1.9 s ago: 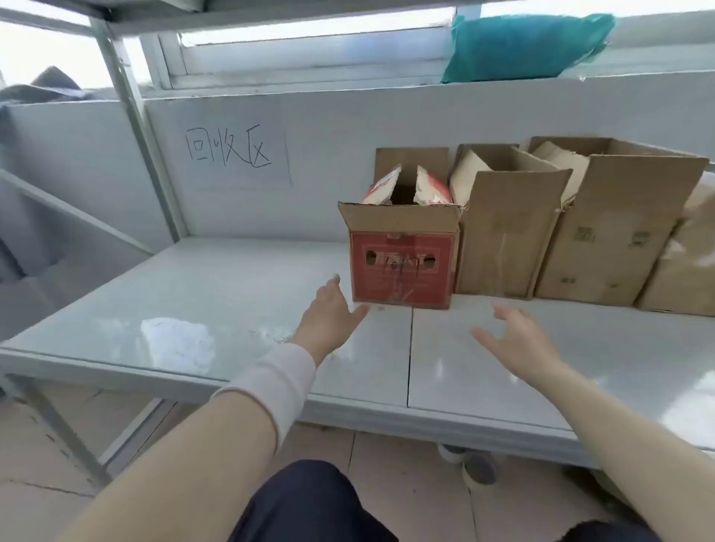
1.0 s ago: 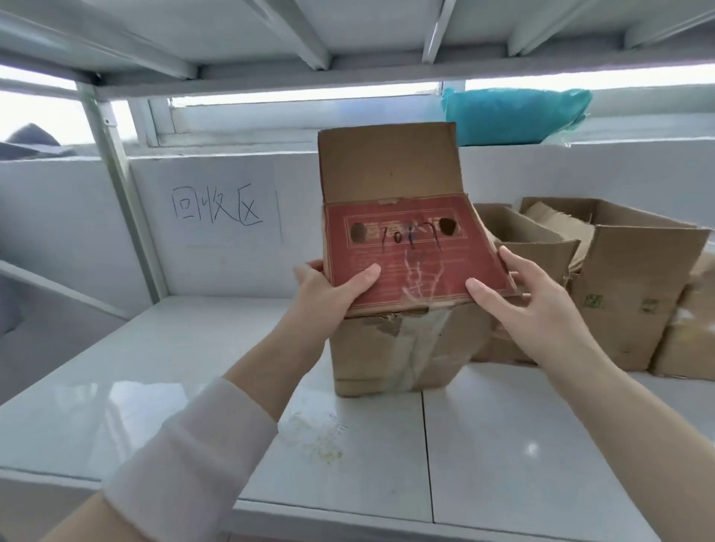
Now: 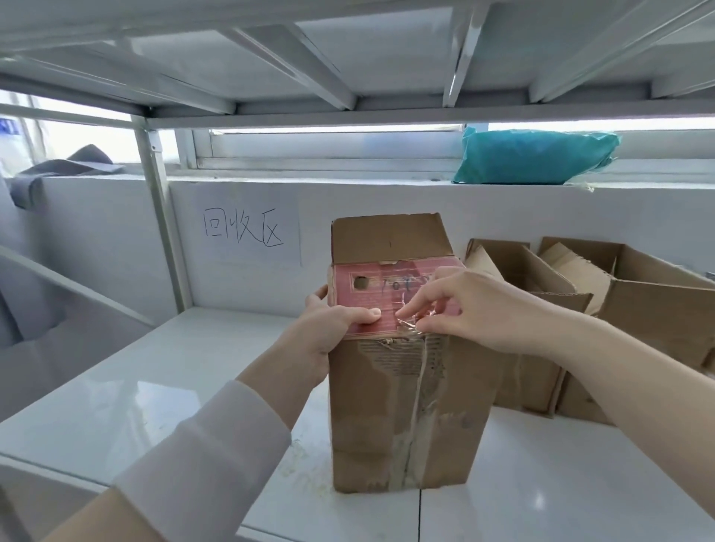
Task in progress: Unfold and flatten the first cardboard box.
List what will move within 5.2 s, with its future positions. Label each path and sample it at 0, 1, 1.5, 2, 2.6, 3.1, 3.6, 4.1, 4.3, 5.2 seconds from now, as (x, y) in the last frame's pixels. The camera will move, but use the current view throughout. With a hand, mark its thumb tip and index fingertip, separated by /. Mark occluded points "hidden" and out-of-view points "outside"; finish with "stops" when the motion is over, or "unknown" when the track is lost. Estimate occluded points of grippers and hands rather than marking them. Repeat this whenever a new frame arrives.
yellowish strip of packing tape: (418, 411) (414, 404) (413, 403) (416, 404) (410, 402) (411, 400) (418, 388) (423, 441) (438, 423) (450, 414)
left hand: (383, 317)/(338, 289) (384, 310)/(343, 286) (387, 329)/(358, 289) (392, 323)/(355, 289) (388, 317)/(352, 290) (390, 315)/(351, 288) (402, 308)/(423, 307) (435, 331)/(411, 302) (443, 330)/(426, 293) (448, 323)/(426, 273)
right hand: (406, 322)/(389, 317) (406, 319)/(402, 320) (439, 320)/(447, 290) (425, 306)/(440, 297) (410, 300)/(420, 322) (406, 304)/(406, 311) (433, 342)/(443, 318) (422, 477)/(439, 481) (444, 447)/(479, 457) (416, 418)/(453, 416)

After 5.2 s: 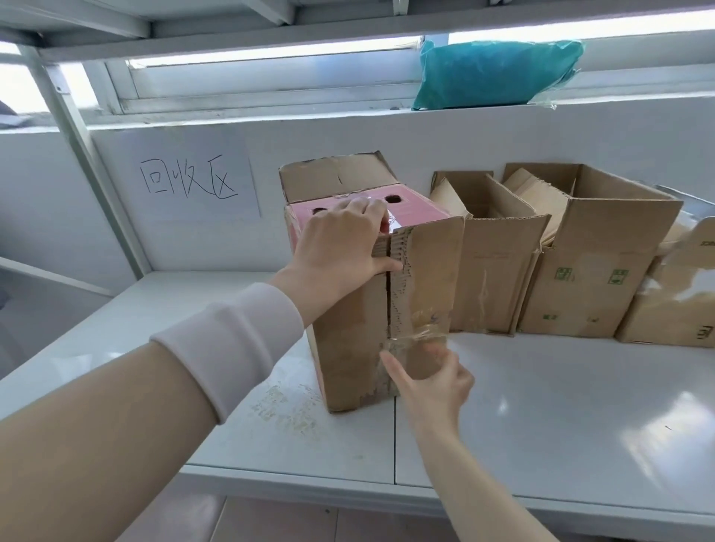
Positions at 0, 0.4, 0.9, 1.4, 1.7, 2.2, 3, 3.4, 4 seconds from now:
red-printed cardboard box: (378, 285) (336, 264) (294, 326) (322, 347) stops
yellowish strip of packing tape: (417, 344) (426, 293) (333, 274) (367, 322) (394, 303) (388, 313) (407, 304) (405, 305) (499, 416)
left hand: (408, 257)/(384, 208) (332, 195)/(294, 170) (191, 293)/(169, 281) (327, 295)/(321, 268) (332, 291)/(322, 271) stops
right hand: (384, 352)/(420, 346) (416, 296)/(419, 301) (350, 266)/(322, 261) (376, 330)/(358, 282) (400, 275)/(399, 270) (384, 289)/(389, 263) (419, 313)/(411, 282) (413, 303)/(418, 307) (512, 416)/(509, 409)

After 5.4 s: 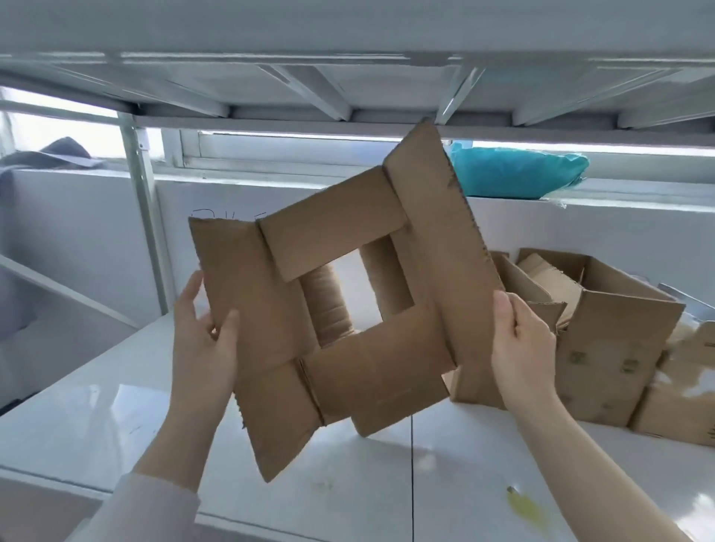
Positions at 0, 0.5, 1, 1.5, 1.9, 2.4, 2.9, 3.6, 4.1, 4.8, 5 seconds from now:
red-printed cardboard box: (352, 302) (343, 307) (311, 327) (286, 343) (341, 422) (333, 471) (316, 430) (313, 464) (315, 455) (307, 452) (290, 414)
left hand: (234, 310)/(199, 263) (255, 285)/(246, 232) (232, 295)/(232, 249) (136, 302)/(145, 279) (158, 508)/(192, 464) (279, 444)/(282, 400) (276, 423)/(273, 379) (283, 402)/(277, 379) (259, 407)/(249, 381) outside (92, 459)/(96, 457)
right hand: (498, 289)/(491, 326) (458, 299)/(445, 315) (408, 283)/(391, 255) (340, 369)/(334, 376) (366, 528)/(394, 529) (368, 440)/(391, 394) (406, 388)/(420, 394) (357, 451)/(380, 410) (363, 467)/(390, 425) (381, 498)/(418, 497) (363, 448)/(374, 441)

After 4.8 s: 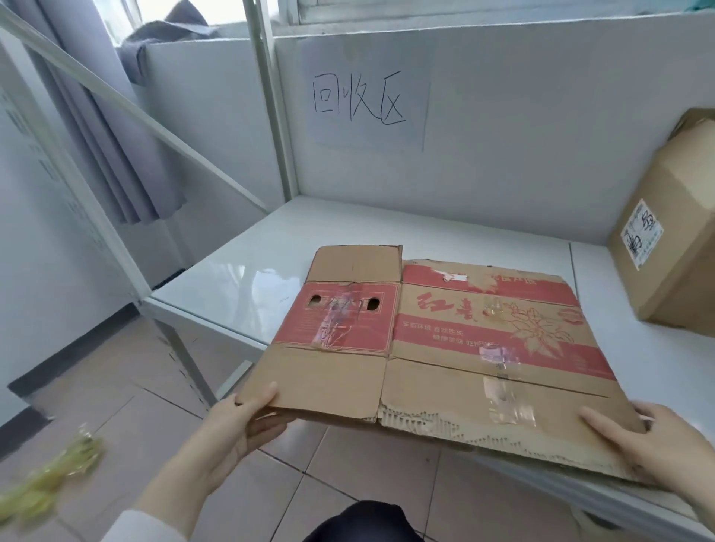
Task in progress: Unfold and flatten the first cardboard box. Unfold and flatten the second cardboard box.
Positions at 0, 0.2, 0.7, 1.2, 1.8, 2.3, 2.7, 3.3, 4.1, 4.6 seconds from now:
red-printed cardboard box: (436, 346) (416, 307) (370, 248) (367, 247) (334, 238) stops
narrow plain brown cardboard box: (670, 229) (670, 229) (670, 229) (670, 229) (670, 229) outside outside (651, 228) (622, 277) (626, 278)
clear strip of packing tape: hidden hidden hidden hidden hidden hidden hidden (631, 306) (616, 333) (619, 337)
left hand: (279, 391)/(286, 394) (260, 318)/(261, 317) (269, 245)/(265, 246) (297, 240)/(290, 238) (707, 315)/(689, 287) outside/(685, 243) (686, 251)/(673, 248) (688, 166)/(601, 132) (623, 218)/(549, 176) (632, 216)/(556, 177)
right hand: (563, 411)/(600, 418) (537, 355)/(543, 350) (421, 264)/(449, 268) (424, 263)/(453, 267) outside outside outside outside (681, 214)/outside outside

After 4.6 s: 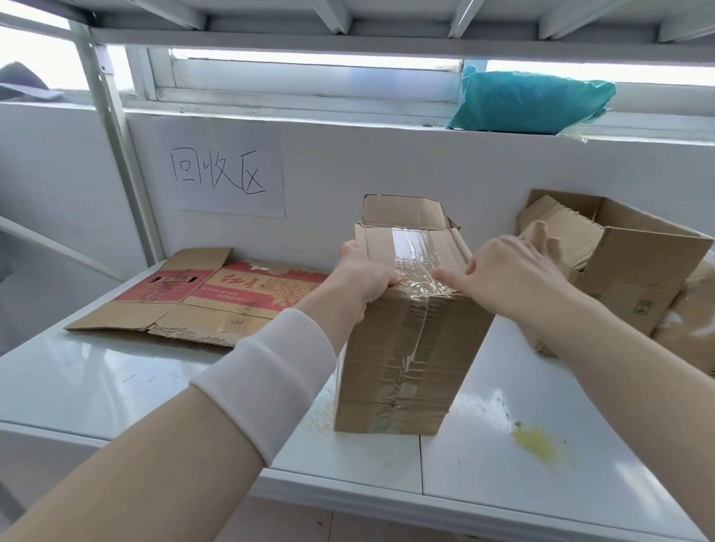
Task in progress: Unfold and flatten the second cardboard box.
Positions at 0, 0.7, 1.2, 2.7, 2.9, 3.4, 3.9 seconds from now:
narrow plain brown cardboard box: (411, 318) (412, 317) (406, 316) (416, 312) (406, 308) (390, 239) (352, 268)
clear strip of packing tape: (404, 367) (404, 364) (400, 362) (410, 356) (404, 391) (498, 309) (477, 250)
left hand: (402, 274)/(359, 245) (406, 274)/(361, 243) (395, 271)/(353, 242) (412, 292)/(405, 298) (395, 265)/(390, 275) (286, 179)/(272, 195) (228, 254)/(235, 275)
right hand: (430, 259)/(476, 286) (419, 275)/(474, 273) (424, 268)/(451, 299) (418, 331)/(430, 324) (401, 439)/(427, 442) (543, 366)/(547, 370) (464, 271)/(468, 280)

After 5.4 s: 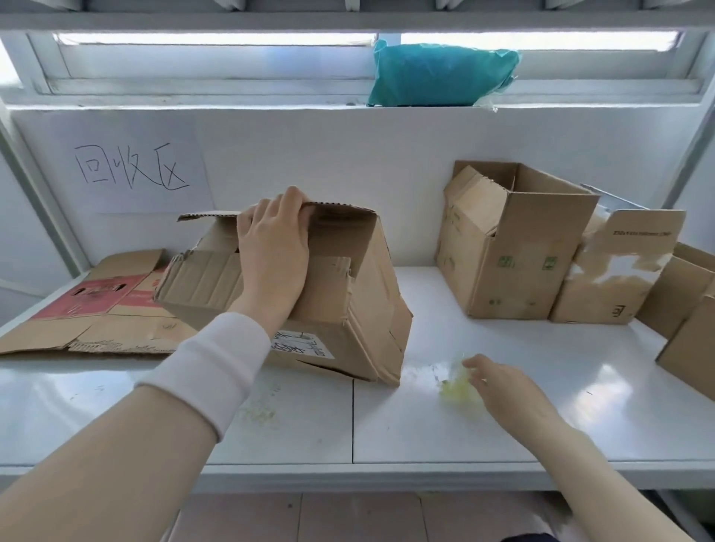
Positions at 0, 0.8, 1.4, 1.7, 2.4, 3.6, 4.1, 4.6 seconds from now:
narrow plain brown cardboard box: (299, 293) (308, 245) (265, 279) (249, 278) (281, 313) (303, 379) (274, 365) (154, 301)
left hand: (303, 201)/(299, 209) (229, 197)/(223, 248) (128, 257)/(147, 222) (111, 246)/(127, 210) (168, 340)/(208, 326) (247, 320)/(234, 313) (134, 384)/(130, 371) (43, 290)/(26, 283)
right hand: (474, 369)/(464, 350) (396, 180)/(387, 198) (348, 215)/(369, 196) (258, 293)/(245, 278) (313, 327)/(352, 334) (333, 380)/(352, 342) (355, 358)/(383, 330) (236, 315)/(261, 301)

